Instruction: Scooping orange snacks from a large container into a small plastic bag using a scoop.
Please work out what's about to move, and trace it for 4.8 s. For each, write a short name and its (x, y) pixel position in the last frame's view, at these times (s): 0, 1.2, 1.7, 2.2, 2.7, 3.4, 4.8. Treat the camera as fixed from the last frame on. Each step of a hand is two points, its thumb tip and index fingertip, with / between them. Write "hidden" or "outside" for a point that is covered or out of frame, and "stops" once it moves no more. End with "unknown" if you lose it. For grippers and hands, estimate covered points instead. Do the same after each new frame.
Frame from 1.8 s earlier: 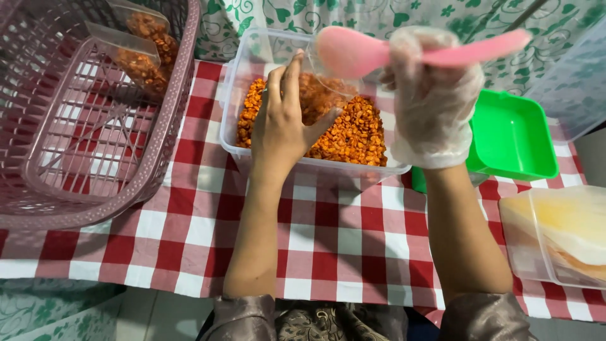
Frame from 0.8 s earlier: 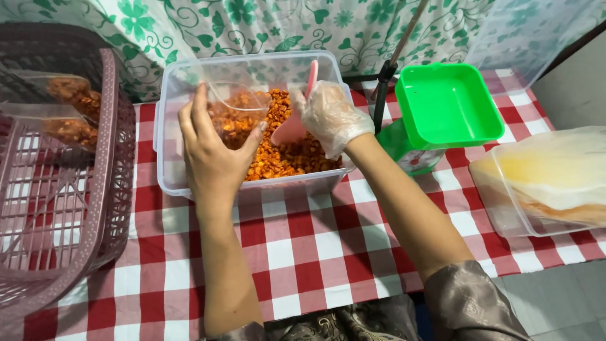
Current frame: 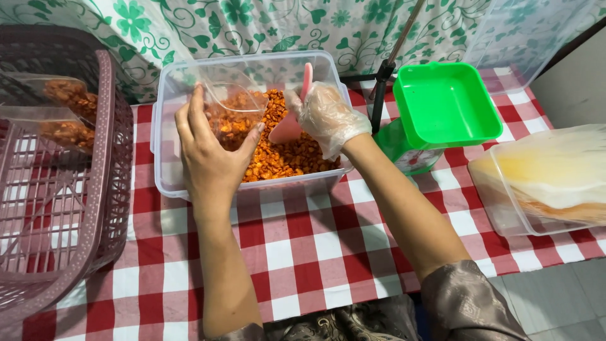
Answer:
right hand: (307, 117)/(293, 83) (308, 109)/(294, 91) (290, 96)/(311, 108) (309, 103)/(301, 100) (307, 104)/(309, 111) (310, 106)/(306, 99) (312, 117)/(310, 120)

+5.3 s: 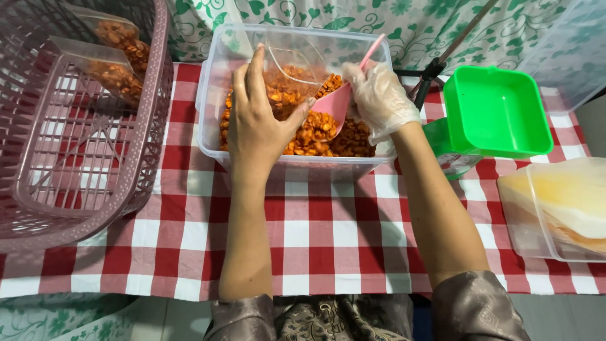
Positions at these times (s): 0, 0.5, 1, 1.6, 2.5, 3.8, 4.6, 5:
pink plastic scoop: (341, 98) (386, 50) (363, 16) (371, 19) (329, 92) (331, 107) (369, 66) (370, 10)
left hand: (310, 100)/(261, 48) (309, 101)/(263, 47) (309, 105)/(268, 48) (309, 96)/(257, 46) (310, 95)/(253, 48) (306, 95)/(249, 49) (304, 95)/(244, 47) (305, 103)/(258, 48)
right hand: (348, 70)/(355, 91) (412, 18)/(399, 46) outside/(377, 23) (390, 14)/(382, 11) (330, 73)/(337, 91) (337, 83)/(337, 113) (395, 35)/(383, 60) outside/(401, 25)

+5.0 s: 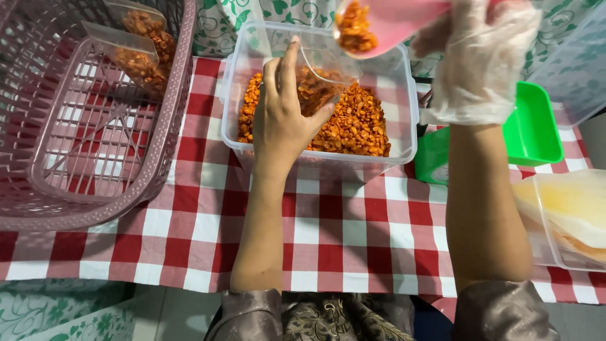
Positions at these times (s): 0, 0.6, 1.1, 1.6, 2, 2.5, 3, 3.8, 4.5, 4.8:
pink plastic scoop: (412, 13) (424, 29) (353, 110) (359, 114) (359, 113) (358, 113) (367, 105) (370, 26) (373, 132) (374, 141)
small clear plastic snack bag: (320, 82) (308, 77) (309, 77) (311, 77) (312, 79) (314, 82) (314, 82) (318, 83) (307, 76) (310, 75)
left hand: (331, 102)/(293, 44) (335, 89)/(276, 41) (331, 88)/(284, 41) (333, 88)/(286, 40) (334, 90)/(287, 42) (337, 92)/(286, 44) (335, 94)/(287, 44) (342, 96)/(289, 44) (331, 83)/(279, 40) (332, 85)/(281, 43)
right hand: outside/(439, 30) (469, 27)/(439, 42) (367, 91)/(368, 108) (375, 88)/(373, 99) (377, 88)/(376, 104) (375, 86)/(377, 103) (386, 76)/(381, 106) outside/(419, 16) (382, 116)/(388, 139) (397, 148)/(410, 145)

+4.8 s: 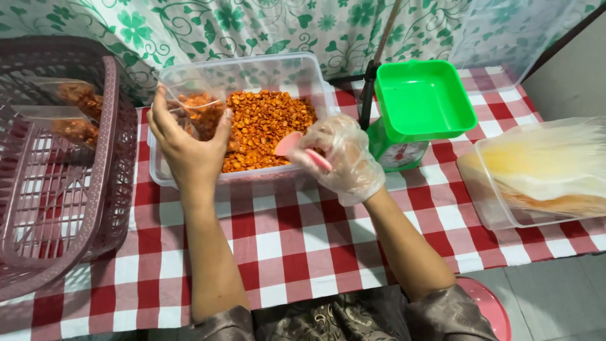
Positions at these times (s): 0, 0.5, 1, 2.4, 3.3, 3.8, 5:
pink plastic scoop: (299, 150) (301, 142) (301, 142) (301, 142) (301, 142) (291, 140) (261, 89)
small clear plastic snack bag: (200, 110) (214, 102) (393, 63) (458, 62) (449, 27) (185, 102) (176, 110)
left hand: (227, 112)/(159, 90) (244, 106)/(171, 77) (426, 85)/(354, 7) (472, 80)/(445, 41) (483, 48)/(420, 13) (223, 102)/(148, 68) (203, 111)/(147, 88)
right hand: (290, 156)/(302, 151) (357, 125)/(355, 124) (460, 96)/(452, 99) (543, 88)/(532, 108) (539, 105)/(520, 110) (285, 135)/(298, 123) (271, 76)/(283, 92)

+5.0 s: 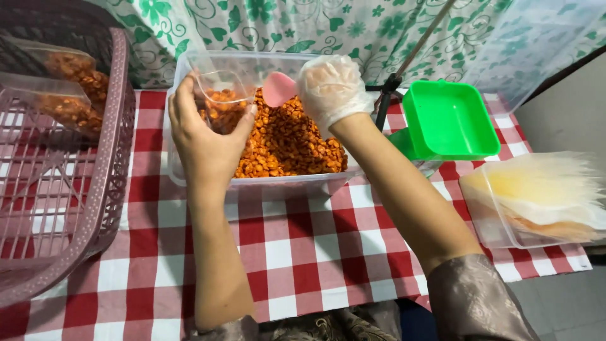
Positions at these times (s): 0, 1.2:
pink plastic scoop: (286, 88) (295, 124)
right hand: (308, 77)/(318, 95) (314, 121)/(308, 120)

